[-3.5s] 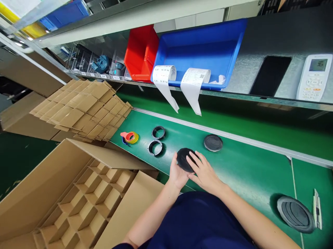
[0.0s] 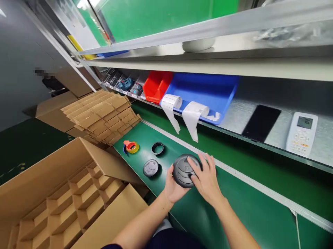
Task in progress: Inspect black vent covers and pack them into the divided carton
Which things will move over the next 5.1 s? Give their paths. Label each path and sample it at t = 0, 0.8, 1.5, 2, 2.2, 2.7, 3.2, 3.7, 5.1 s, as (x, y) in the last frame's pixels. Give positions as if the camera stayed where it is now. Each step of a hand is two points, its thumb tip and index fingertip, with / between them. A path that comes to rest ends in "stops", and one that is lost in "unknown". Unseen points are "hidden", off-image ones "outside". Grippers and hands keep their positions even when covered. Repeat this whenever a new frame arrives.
round black vent cover: (186, 171) (140, 182) (155, 177) (157, 176) (158, 176) (160, 175) (161, 173) (159, 175) (159, 151)
left hand: (174, 165)/(188, 163) (134, 177)/(152, 170) (144, 170)/(163, 168) (145, 170)/(164, 168) (147, 169)/(165, 167) (149, 167)/(165, 166) (148, 165)/(164, 162) (153, 167)/(164, 168) (171, 174)/(172, 172)
right hand: (198, 173)/(194, 160) (154, 165)/(156, 163) (172, 171)/(166, 169) (173, 171)/(167, 169) (169, 173)/(163, 170) (165, 171)/(162, 170) (172, 162)/(165, 166) (157, 189)/(155, 166) (200, 179)/(209, 163)

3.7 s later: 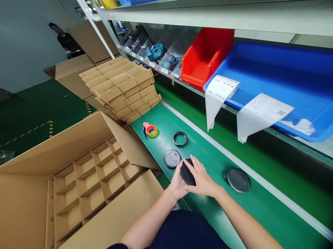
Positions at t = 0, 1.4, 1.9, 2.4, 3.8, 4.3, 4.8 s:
round black vent cover: (172, 158) (172, 158) (173, 160) (130, 218) (98, 152) (98, 157) (98, 157)
round black vent cover: (239, 180) (234, 175) (227, 203) hidden (121, 145) stops
round black vent cover: (188, 173) (181, 141) (181, 141) (181, 141) (177, 142) (170, 165) (161, 194)
left hand: (182, 162)/(194, 166) (199, 172)/(198, 169) (184, 171)/(179, 152) (124, 241)/(135, 199) (101, 151)/(99, 149) (133, 194)/(137, 188) (156, 227)/(143, 190)
right hand: (186, 187)/(184, 162) (226, 181)/(239, 167) (223, 207)/(234, 188) unknown

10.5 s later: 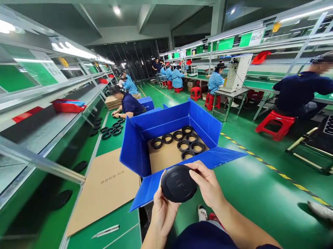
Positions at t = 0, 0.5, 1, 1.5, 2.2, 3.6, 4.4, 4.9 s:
round black vent cover: (179, 183) (204, 156) (228, 166) (252, 143) (324, 107) (201, 95) (199, 94) (200, 97)
left hand: (162, 186)/(162, 175) (188, 157)/(190, 150) (211, 160)/(219, 157) (235, 141)/(236, 137) (299, 111)/(307, 108) (193, 94)/(197, 95) (197, 94)/(195, 100) (203, 98)/(198, 104)
right hand: (190, 172)/(185, 166) (216, 145)/(212, 143) (244, 158)/(240, 154) (272, 130)/(261, 137) outside (206, 92)/(206, 95) (195, 90)/(198, 93) (195, 92)/(197, 95)

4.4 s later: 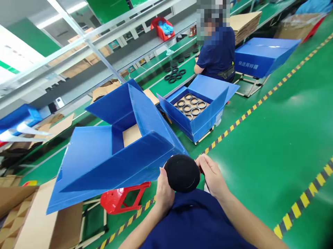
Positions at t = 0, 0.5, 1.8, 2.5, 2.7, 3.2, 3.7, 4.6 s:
round black vent cover: (182, 174) (171, 177) (174, 177) (138, 209) outside outside outside outside
left hand: (163, 167)/(173, 161) (164, 185)/(161, 171) (171, 188)/(166, 167) (137, 229)/(126, 201) outside outside outside outside
right hand: (200, 158)/(199, 170) (179, 160)/(181, 167) (180, 160)/(180, 166) (145, 195)/(153, 194) (88, 237)/(101, 237) outside outside outside

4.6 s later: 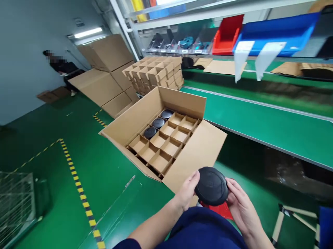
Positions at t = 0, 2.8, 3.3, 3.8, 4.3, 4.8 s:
round black vent cover: (150, 132) (149, 129) (150, 129) (151, 130) (151, 123) (155, 126)
round black vent cover: (211, 186) hidden hidden (184, 133) (184, 120) (224, 109)
left hand: (199, 173)/(205, 172) (157, 132)/(144, 129) (157, 132)/(144, 130) (156, 132)/(145, 129) (158, 124)/(151, 122) (216, 107)/(213, 109)

